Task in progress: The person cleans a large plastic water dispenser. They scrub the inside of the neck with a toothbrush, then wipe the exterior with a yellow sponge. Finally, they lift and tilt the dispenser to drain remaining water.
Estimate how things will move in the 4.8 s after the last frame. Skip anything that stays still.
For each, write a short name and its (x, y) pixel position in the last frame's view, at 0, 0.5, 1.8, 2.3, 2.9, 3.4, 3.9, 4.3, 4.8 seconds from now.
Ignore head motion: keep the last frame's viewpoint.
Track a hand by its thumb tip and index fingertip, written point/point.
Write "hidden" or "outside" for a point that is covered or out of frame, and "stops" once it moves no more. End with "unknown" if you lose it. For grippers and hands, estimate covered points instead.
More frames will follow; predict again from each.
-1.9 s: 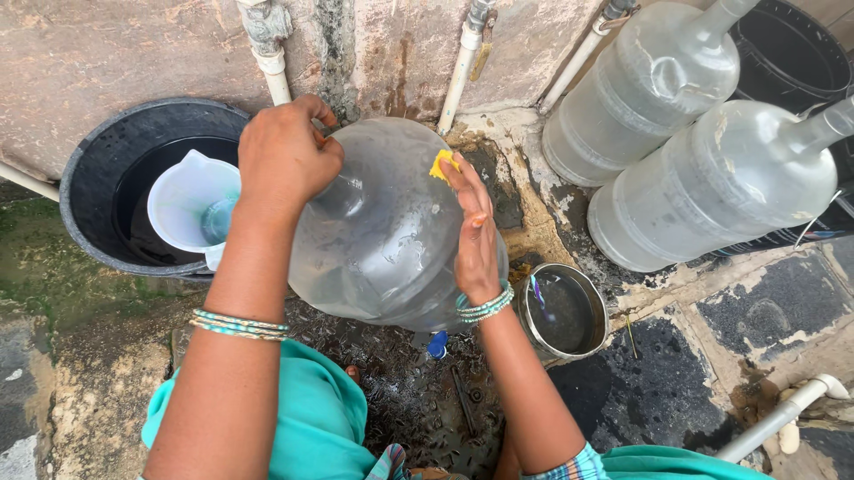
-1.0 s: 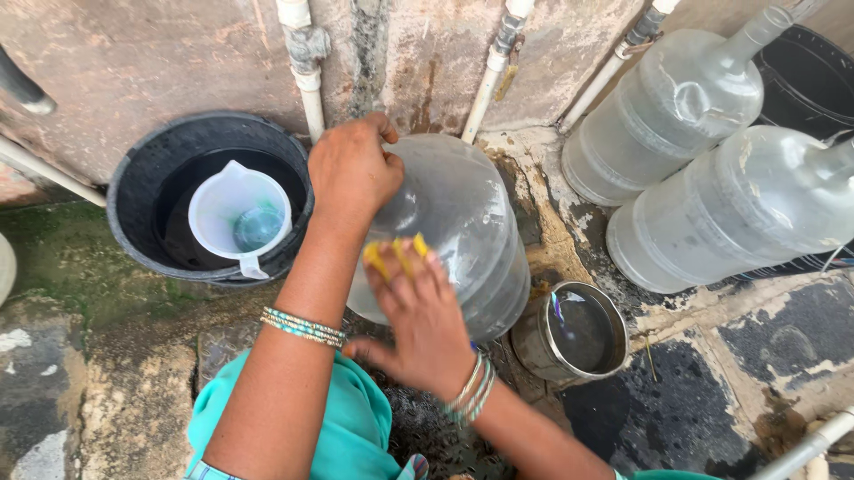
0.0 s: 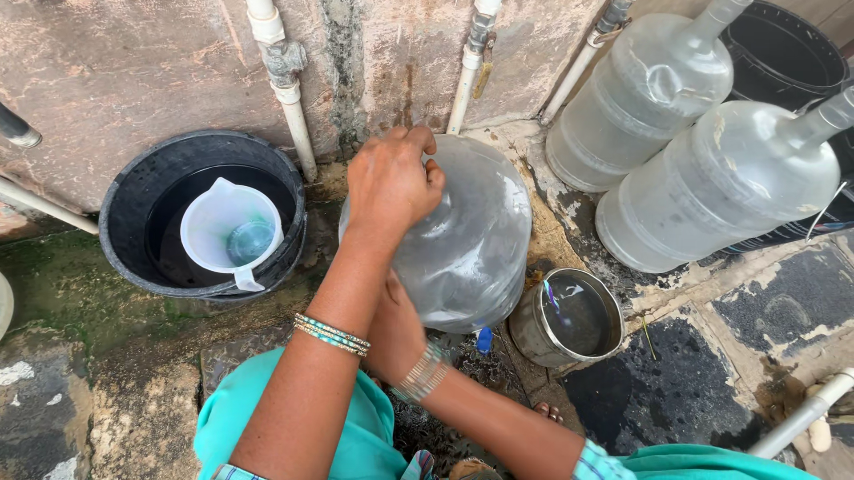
clear plastic water dispenser with blue tap: (443, 237) (434, 225) (431, 211) (424, 210) (424, 213) (434, 217) (440, 218) (439, 218) (429, 213)
yellow sponge: (484, 209) (500, 218) (434, 285) (447, 293) (518, 258) (571, 314) (579, 297) (595, 286) (474, 266)
left hand: (428, 166)/(426, 149) (412, 154)/(406, 136) (383, 144)/(369, 130) (369, 146)/(359, 133) (371, 149)/(362, 132) (372, 152)/(377, 136) (389, 153)/(391, 138) (388, 148)/(386, 136) (367, 146)/(364, 130)
right hand: (343, 318)/(344, 264) (463, 284)/(493, 219) (393, 342)/(420, 282) (404, 361)/(449, 292) (523, 253)/(514, 250) (569, 300)/(565, 301) (580, 284)/(583, 283) (605, 284)/(608, 282) (449, 296)/(477, 270)

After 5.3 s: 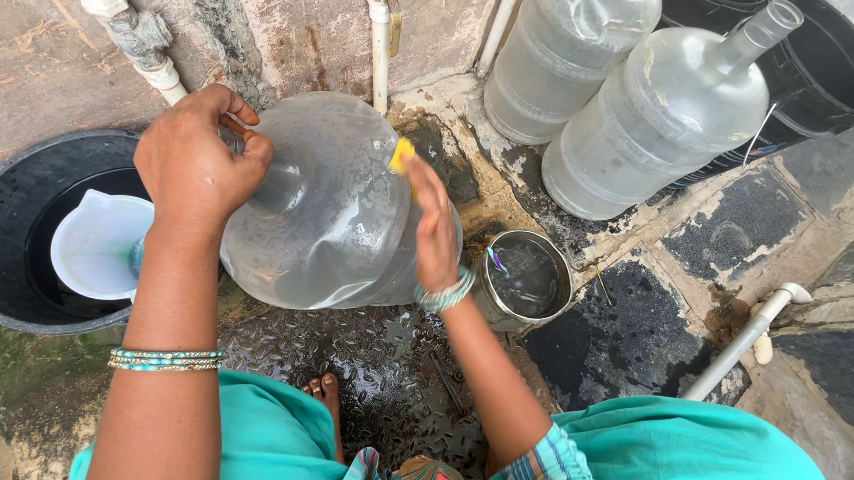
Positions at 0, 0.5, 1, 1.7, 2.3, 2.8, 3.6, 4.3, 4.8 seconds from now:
clear plastic water dispenser with blue tap: (339, 204) (338, 205) (337, 205) (336, 215) (319, 260) (322, 259) (313, 265) (330, 239) (331, 241)
yellow sponge: (403, 157) (416, 174) (404, 248) (429, 291) (442, 315) (446, 317) (416, 262) (377, 224) (372, 186)
left hand: (254, 140)/(246, 125) (254, 144)/(248, 128) (243, 143)/(238, 127) (234, 144)/(226, 143) (212, 156)/(195, 153) (218, 152)/(182, 156) (162, 171)/(145, 182) (226, 158)/(180, 151) (243, 147)/(203, 140)
right hand: (431, 226)/(411, 163) (421, 242)/(418, 184) (402, 305)/(401, 248) (487, 246)/(443, 263) (437, 259)/(445, 281) (437, 264)/(464, 268) (387, 292)/(413, 257) (371, 299)/(377, 225) (366, 231)/(371, 174)

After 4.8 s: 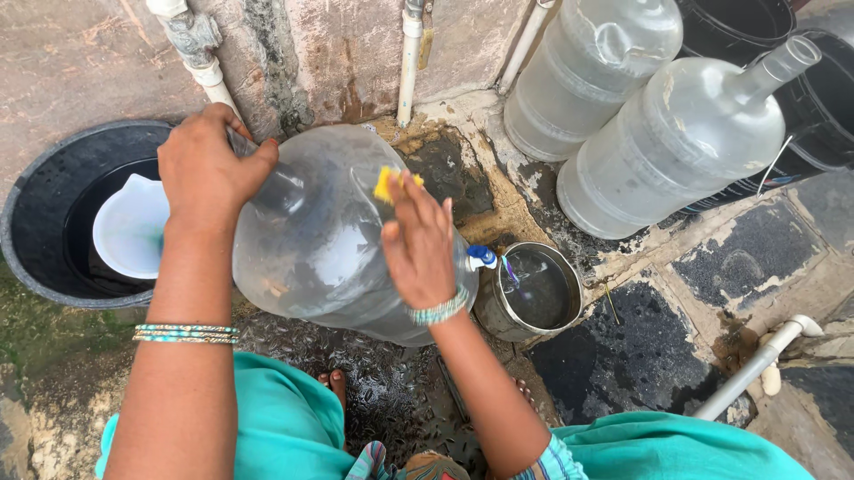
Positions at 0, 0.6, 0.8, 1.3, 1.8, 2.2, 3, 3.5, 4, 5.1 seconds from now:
clear plastic water dispenser with blue tap: (350, 236) (345, 232) (344, 234) (338, 236) (336, 232) (338, 228) (334, 232) (335, 225) (338, 230) (341, 245)
yellow sponge: (394, 185) (448, 226) (447, 243) (468, 271) (461, 239) (394, 234) (396, 256) (398, 268) hidden (482, 259)
left hand: (277, 142)/(240, 133) (258, 142)/(227, 139) (256, 142)/(229, 138) (255, 150)/(232, 144) (248, 143)/(227, 137) (231, 148)/(211, 144) (222, 151)/(207, 147) (218, 146)/(197, 145) (223, 152)/(209, 146) (256, 172)/(205, 134)
right hand: (385, 227)/(392, 175) (453, 230)/(454, 212) (444, 255)/(449, 228) (454, 278)/(467, 256) (478, 221)/(469, 248) (386, 300)/(391, 229) (477, 263)/(460, 265) (376, 322)/(401, 270) (490, 289)/(451, 284) (486, 256)/(486, 246)

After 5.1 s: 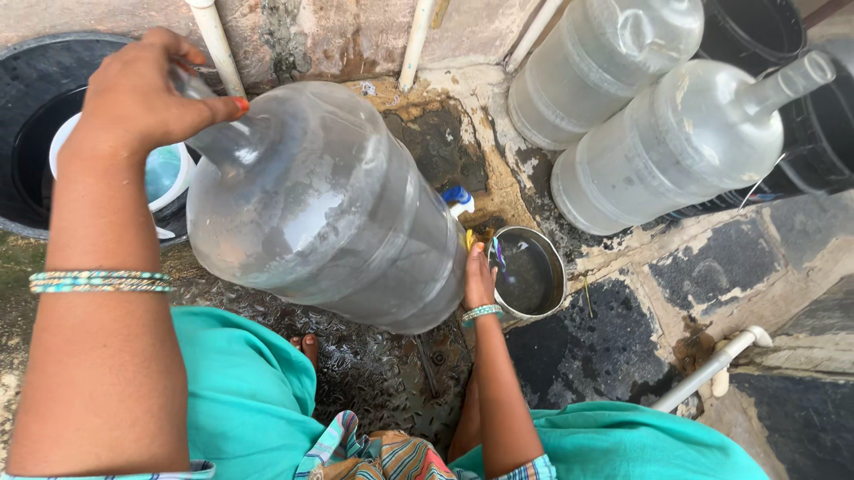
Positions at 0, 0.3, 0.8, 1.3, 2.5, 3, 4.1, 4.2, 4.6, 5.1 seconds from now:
clear plastic water dispenser with blue tap: (327, 207) (333, 198) (342, 190) (348, 189) (363, 187) (338, 189) (299, 195) (297, 196) (294, 196) (301, 186)
yellow sponge: (470, 240) (398, 216) (398, 111) (392, 167) (299, 177) (462, 204) (370, 200) (392, 204) (414, 204) (448, 238)
left hand: (240, 112)/(184, 59) (254, 91)/(206, 63) (265, 101)/(248, 92) (272, 101)/(262, 91) (276, 93)/(261, 86) (228, 98)/(219, 90) (164, 118)/(152, 93) (160, 124)/(147, 100) (170, 114)/(155, 94) (179, 110)/(159, 91)
right hand: (475, 237)/(475, 228) (365, 291)/(394, 228) (422, 139)/(408, 101) (362, 232)/(379, 164) (256, 290)/(280, 191) (463, 212)/(465, 193) (375, 269)/(383, 200) (389, 245)/(405, 197) (432, 215)/(421, 186) (466, 236)/(451, 221)

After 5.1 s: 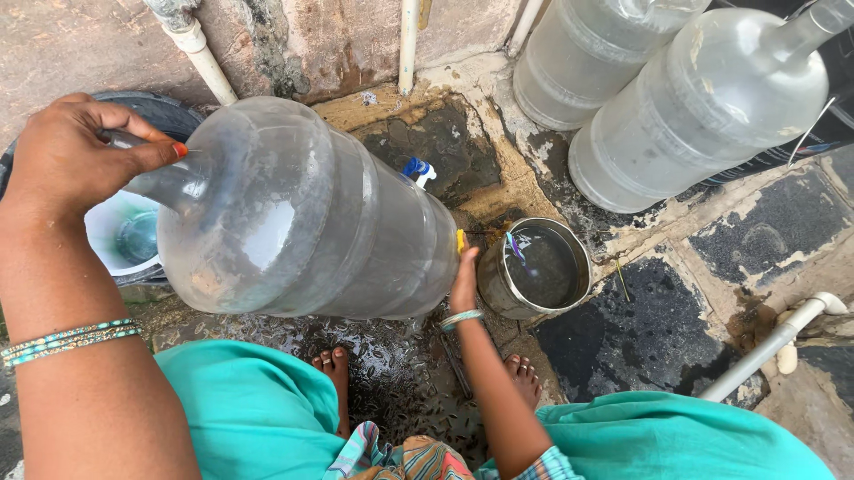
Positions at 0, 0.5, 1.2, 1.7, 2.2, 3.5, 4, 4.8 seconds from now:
clear plastic water dispenser with blue tap: (304, 213) (304, 217) (306, 211) (306, 212) (305, 213) (307, 209) (321, 219) (325, 216)
yellow sponge: (462, 241) (464, 264) (467, 236) (470, 215) (467, 251) (465, 269) (465, 254) (466, 230)
left hand: (178, 160)/(158, 145) (171, 141)/(140, 135) (192, 129)/(168, 125) (186, 134)/(164, 130) (171, 146)/(146, 138) (192, 133)/(165, 131) (196, 135)/(157, 140) (209, 131)/(169, 142)
right hand: (478, 239)/(464, 223) (469, 256)/(457, 246) (545, 267)/(556, 259) (470, 208)/(470, 204) (466, 242)/(468, 236) (493, 257)/(464, 251) (528, 254)/(473, 254) (476, 235)/(470, 216)

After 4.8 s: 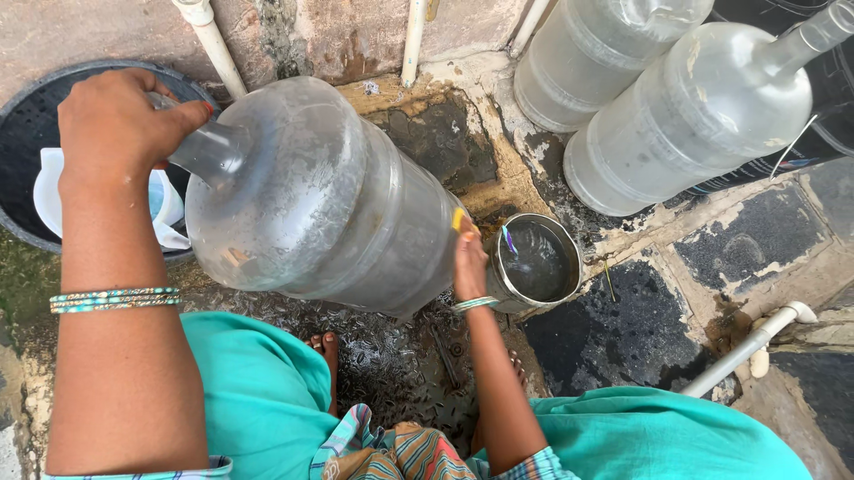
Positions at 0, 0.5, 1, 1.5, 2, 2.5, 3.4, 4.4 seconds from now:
clear plastic water dispenser with blue tap: (323, 197) (325, 195) (327, 188) (335, 188) (342, 191) (337, 187) (382, 180) (339, 179)
yellow sponge: (459, 220) (457, 234) (408, 233) (386, 175) (387, 89) (364, 173) hidden (473, 251)
left hand: (213, 105)/(172, 113) (220, 109)/(183, 103) (224, 108)/(211, 105) (232, 105)/(222, 102) (280, 116)/(278, 103) (302, 114)/(301, 95) (360, 113)/(348, 97) (292, 95)/(279, 87)
right hand: (469, 225)/(464, 208) (436, 237)/(460, 219) (384, 271)/(414, 221) (387, 262)/(394, 183) (435, 93)/(396, 75) (337, 244)/(337, 190) (310, 281)/(305, 228) (461, 261)/(477, 239)

